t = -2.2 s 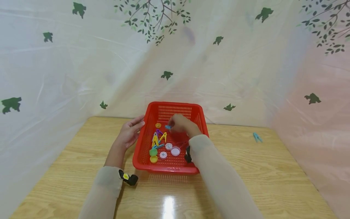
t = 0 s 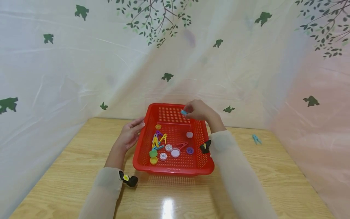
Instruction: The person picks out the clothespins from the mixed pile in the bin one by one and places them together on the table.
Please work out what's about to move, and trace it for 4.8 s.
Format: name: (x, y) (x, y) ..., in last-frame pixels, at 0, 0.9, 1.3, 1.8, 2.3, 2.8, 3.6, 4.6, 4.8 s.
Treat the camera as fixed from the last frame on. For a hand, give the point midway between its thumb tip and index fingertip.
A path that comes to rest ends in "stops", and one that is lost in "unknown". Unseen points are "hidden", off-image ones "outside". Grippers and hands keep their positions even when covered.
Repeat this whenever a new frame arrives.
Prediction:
light blue clothespin: (184, 113) (200, 114) (206, 116) (213, 119) (220, 125) (225, 131) (236, 134) (243, 137) (243, 137)
right hand: (184, 114) (201, 116) (207, 117) (214, 121) (221, 127) (225, 132) (236, 135) (243, 138) (243, 139)

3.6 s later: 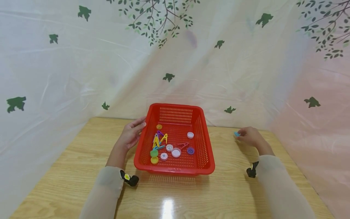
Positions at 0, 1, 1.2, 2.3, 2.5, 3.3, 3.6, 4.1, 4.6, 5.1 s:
light blue clothespin: (237, 134) (244, 137) (244, 138) (246, 138) stops
right hand: (237, 135) (244, 138) (244, 139) (247, 139) (247, 139) (246, 134) (243, 133) (238, 132) (232, 130) (227, 128)

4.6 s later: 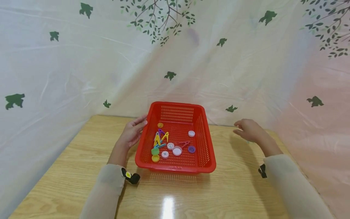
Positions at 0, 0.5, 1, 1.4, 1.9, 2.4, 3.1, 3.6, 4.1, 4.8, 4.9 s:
right hand: (234, 129) (228, 127) (223, 126) (216, 126) (205, 128) (195, 130) (182, 127) (180, 125) (178, 121) (169, 124) (168, 125)

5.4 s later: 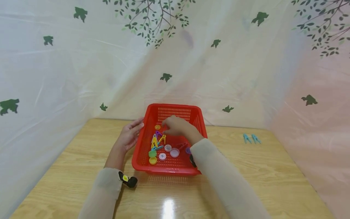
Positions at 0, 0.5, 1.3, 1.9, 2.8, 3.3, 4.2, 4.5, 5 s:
yellow clothespin: (154, 142) (154, 142) (154, 142) (156, 144) (166, 138) (171, 136) (169, 138) stops
right hand: (162, 131) (162, 135) (158, 145) (158, 146) (166, 139) (168, 136) (168, 139) stops

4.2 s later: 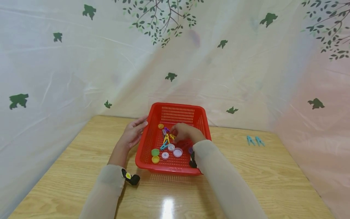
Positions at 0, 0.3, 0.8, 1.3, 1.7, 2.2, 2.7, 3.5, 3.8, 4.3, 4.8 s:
yellow clothespin: (172, 137) (172, 137) (172, 137) (171, 137) (170, 134) (168, 131) (166, 128) (166, 122) (167, 118) (172, 114) (181, 110)
right hand: (171, 138) (171, 139) (172, 140) (172, 139) (171, 136) (168, 133) (167, 130) (168, 123) (169, 120) (173, 116) (182, 113)

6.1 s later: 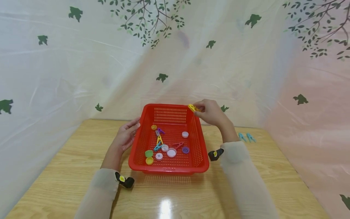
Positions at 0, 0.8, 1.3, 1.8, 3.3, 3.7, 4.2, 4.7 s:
yellow clothespin: (192, 108) (203, 113) (210, 118) (218, 122) (230, 134) stops
right hand: (194, 110) (204, 115) (211, 120) (219, 124) (231, 136) (230, 138) (231, 138) (233, 138)

